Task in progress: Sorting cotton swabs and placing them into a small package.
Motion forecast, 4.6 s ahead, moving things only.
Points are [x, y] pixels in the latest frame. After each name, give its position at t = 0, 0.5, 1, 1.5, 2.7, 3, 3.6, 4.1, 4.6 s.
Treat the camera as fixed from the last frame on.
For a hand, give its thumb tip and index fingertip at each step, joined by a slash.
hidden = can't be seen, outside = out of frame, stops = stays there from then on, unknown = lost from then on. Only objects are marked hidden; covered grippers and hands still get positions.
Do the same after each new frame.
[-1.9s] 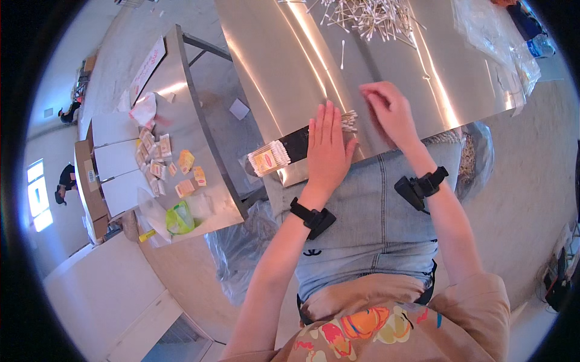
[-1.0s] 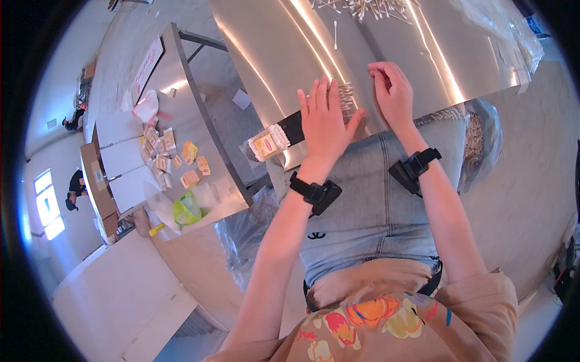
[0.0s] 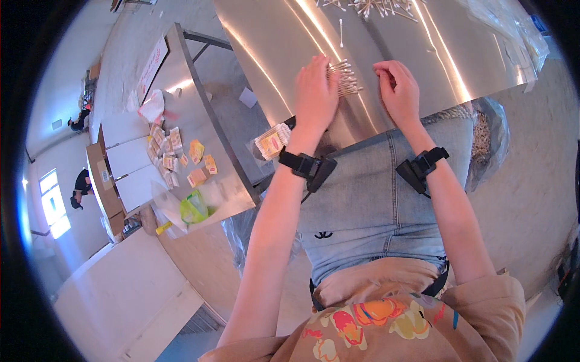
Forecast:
row of cotton swabs: [343, 80] [338, 82] [335, 91] [339, 96] [342, 96] [345, 103] [342, 102] [343, 104] [335, 95]
left hand: [348, 76]/[325, 55] [327, 62]/[328, 49] [286, 85]/[279, 72] [298, 87]/[298, 69] [287, 93]/[289, 73] [298, 100]/[302, 77] [297, 102]/[301, 74] [318, 103]/[309, 77] [293, 92]/[296, 70]
right hand: [382, 71]/[378, 68] [379, 72]/[376, 69] [367, 64]/[363, 51] [372, 59]/[358, 49] [384, 54]/[365, 43] [386, 71]/[365, 56] [383, 73]/[365, 54] [368, 82]/[354, 66] unknown

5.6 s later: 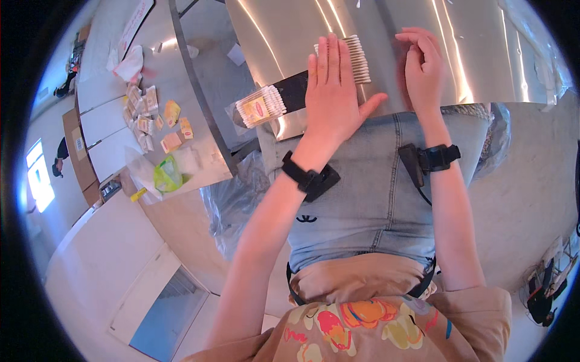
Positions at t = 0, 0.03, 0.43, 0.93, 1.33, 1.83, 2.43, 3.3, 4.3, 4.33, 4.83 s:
left hand: [379, 94]/[337, 43] [382, 94]/[343, 43] [381, 89]/[339, 39] [376, 81]/[329, 38] stops
right hand: [416, 48]/[404, 37] [415, 48]/[402, 38] [396, 58]/[382, 53] [366, 64]/[371, 60] [377, 60]/[375, 55] [386, 67]/[381, 72] [384, 69]/[381, 74] [385, 66]/[379, 70] [386, 62]/[376, 61] [385, 62]/[376, 61] [386, 61]/[375, 56]

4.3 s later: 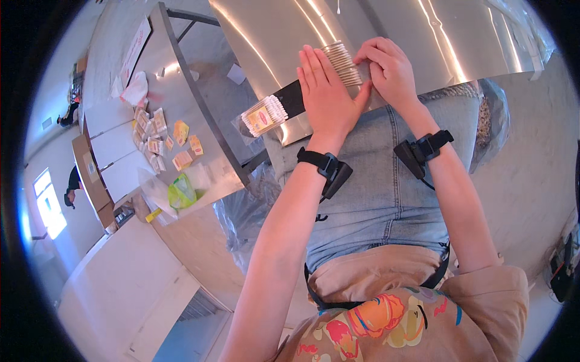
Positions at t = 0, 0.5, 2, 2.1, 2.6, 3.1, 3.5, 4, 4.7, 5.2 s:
row of cotton swabs: [337, 65] [339, 65] [348, 73] [350, 72] [344, 77] [340, 81] [336, 86] [323, 88] [303, 96] [292, 104]
small swab packet with yellow label: [264, 116] [264, 116] [264, 116] [264, 116] [264, 116] [264, 116] [264, 116] [264, 116] [264, 116] [278, 112]
small bunch of a few cotton swabs: hidden hidden [336, 48] [337, 48] [363, 15] stops
left hand: [369, 82]/[316, 50] [369, 83]/[317, 49] [372, 82]/[320, 50] [374, 83]/[322, 50] [371, 96]/[320, 56] [295, 78]/[290, 60] [291, 88]/[284, 71] [286, 86]/[281, 69] [225, 103]/[219, 94] [255, 87]/[273, 106]
right hand: [371, 61]/[362, 61] [371, 60]/[360, 56] [361, 55]/[350, 52] [351, 48]/[345, 45] [381, 14]/[378, 8] [367, 42]/[346, 34] [334, 48]/[323, 23] [323, 63]/[307, 37] [298, 69]/[283, 48] [286, 78]/[271, 57]

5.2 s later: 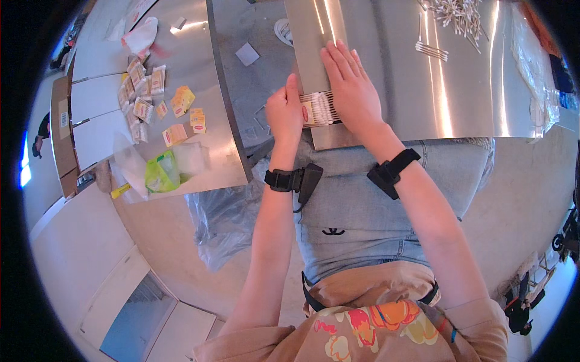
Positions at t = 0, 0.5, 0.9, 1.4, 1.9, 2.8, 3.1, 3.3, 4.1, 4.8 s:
row of cotton swabs: [330, 107] [312, 109] [310, 112] hidden hidden hidden hidden hidden hidden hidden
small swab packet with yellow label: [310, 110] [302, 110] [301, 114] [301, 112] [248, 133] [393, 122] [382, 122] [385, 115] [389, 114] [387, 118]
left hand: [294, 75]/[302, 101] [306, 96]/[296, 87] [308, 132]/[307, 98] [313, 115]/[310, 90] [257, 122]/[251, 117] [395, 108]/[393, 104] [374, 107]/[382, 103] [375, 103]/[380, 93] [383, 112]/[385, 103] [384, 111]/[385, 106]
right hand: [333, 77]/[326, 50] [316, 75]/[314, 52] [319, 92]/[314, 71] [393, 91]/[377, 69] [379, 142]/[369, 112] [403, 109]/[394, 94] [392, 110]/[382, 96] [392, 106]/[382, 92] [390, 118]/[380, 97] [395, 111]/[391, 106]

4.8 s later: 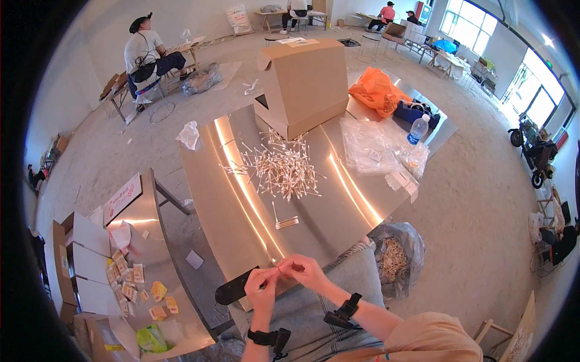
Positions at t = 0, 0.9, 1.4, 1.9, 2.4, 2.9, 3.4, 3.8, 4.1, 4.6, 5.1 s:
small swab packet with yellow label: [279, 276] [276, 276] [279, 275] [281, 280] [300, 311] [290, 330] [271, 311] [124, 280] [124, 280] hidden hidden
left hand: [276, 273]/[275, 270] [270, 276]/[269, 268] [274, 273]/[273, 270] [273, 281]/[273, 281] [296, 317]/[293, 316] [278, 340]/[273, 343] [256, 320]/[253, 320] [153, 325]/[148, 321] [183, 331]/[174, 328] [183, 327]/[176, 327] [178, 331]/[172, 326]
right hand: [282, 269]/[279, 267] [283, 270]/[282, 267] [284, 269]/[283, 267] [286, 275]/[286, 273] [302, 311]/[302, 307] [296, 325]/[297, 322] [299, 307]/[293, 298] [309, 308]/[300, 298] [306, 312]/[298, 306] [305, 320]/[298, 315] [303, 322]/[297, 316]

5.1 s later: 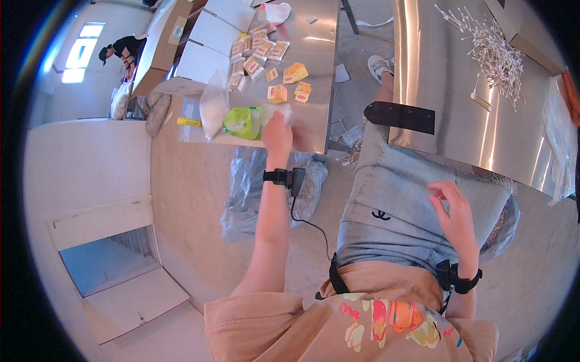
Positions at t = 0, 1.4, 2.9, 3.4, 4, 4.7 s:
small bunch of a few cotton swabs: [481, 101] [481, 101] [481, 101] [481, 101] [481, 101] [460, 106]
small empty clear plastic bag: [282, 113] [410, 198] hidden [392, 118] [377, 110] [380, 113]
handful of loose cotton swabs: hidden hidden [505, 80] [505, 80] [492, 75] [474, 83]
left hand: [283, 125]/[280, 118] [407, 197]/[398, 195] [370, 125]/[389, 96] [385, 137]/[405, 96] [415, 148]/[421, 108] [445, 113]/[455, 95]
right hand: [433, 199]/[433, 189] [415, 192]/[417, 184] [438, 181]/[444, 163] [496, 140]/[498, 129] [492, 83]/[500, 72] [464, 126]/[474, 107]

